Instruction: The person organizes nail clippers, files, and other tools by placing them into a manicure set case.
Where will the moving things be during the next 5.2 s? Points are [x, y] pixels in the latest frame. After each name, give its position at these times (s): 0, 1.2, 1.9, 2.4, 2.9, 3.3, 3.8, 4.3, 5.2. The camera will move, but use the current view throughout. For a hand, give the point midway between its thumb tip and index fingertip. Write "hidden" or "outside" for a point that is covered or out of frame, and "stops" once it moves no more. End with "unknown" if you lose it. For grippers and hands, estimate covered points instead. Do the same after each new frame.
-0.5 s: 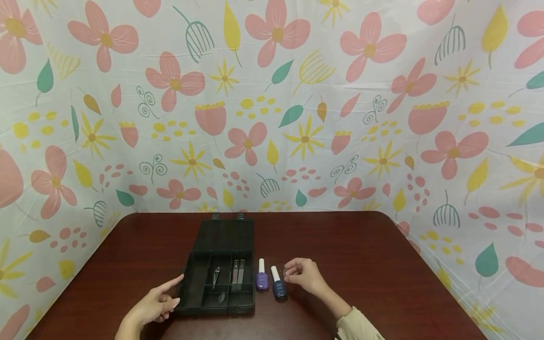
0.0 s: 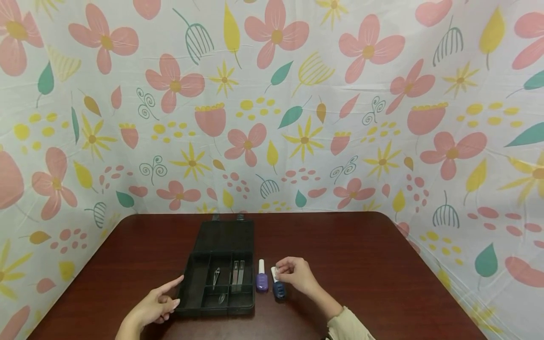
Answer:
small silver nail clipper: [277, 273] [245, 278] [222, 288] [218, 292] [219, 301] stops
right hand: [285, 273] [254, 279] [230, 289] [227, 292] [230, 290] [240, 285] [256, 282] [268, 280] [280, 281]

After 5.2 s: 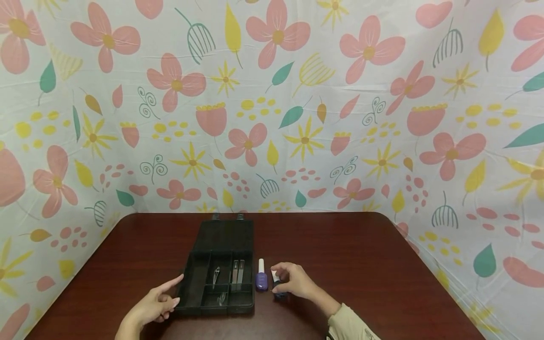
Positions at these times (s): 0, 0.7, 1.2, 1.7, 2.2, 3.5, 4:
dark blue nail polish bottle: [278, 285] [278, 285] [277, 285] [277, 285] [278, 284] [272, 268] [264, 261]
right hand: [280, 280] [282, 280] [283, 280] [282, 281] [281, 282] [280, 254] [274, 247]

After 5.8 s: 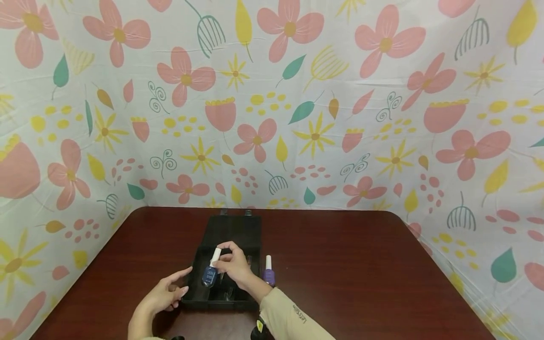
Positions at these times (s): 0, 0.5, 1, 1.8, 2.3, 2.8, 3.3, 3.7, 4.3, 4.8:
dark blue nail polish bottle: [211, 272] [206, 281] [206, 286] [205, 291] stops
right hand: [223, 257] [217, 264] [213, 272] [214, 274] [216, 275] [224, 271] [239, 264] [256, 261] [275, 266] [275, 271]

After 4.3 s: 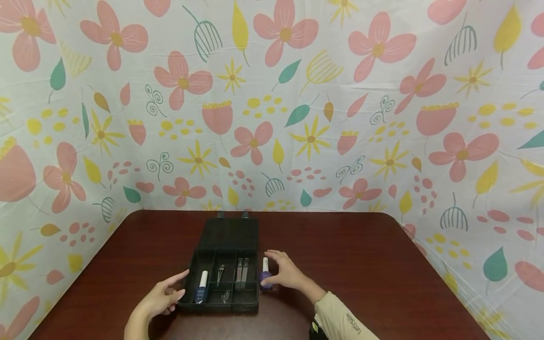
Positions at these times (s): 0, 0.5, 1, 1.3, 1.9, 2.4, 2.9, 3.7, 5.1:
purple nail polish bottle: [265, 276] [266, 275] [268, 271] [275, 258] [272, 253] [262, 253] [254, 254] [245, 257] [239, 269]
black plastic manicure case: [224, 264] [224, 264] [225, 264] [230, 264] [244, 263] [253, 263] [262, 262] stops
left hand: [196, 282] [195, 282] [195, 282] [201, 281] [217, 280] [228, 278] [237, 278] stops
right hand: [271, 267] [272, 272] [275, 266] [282, 256] [279, 249] [269, 251] [260, 253] [253, 246] [248, 253]

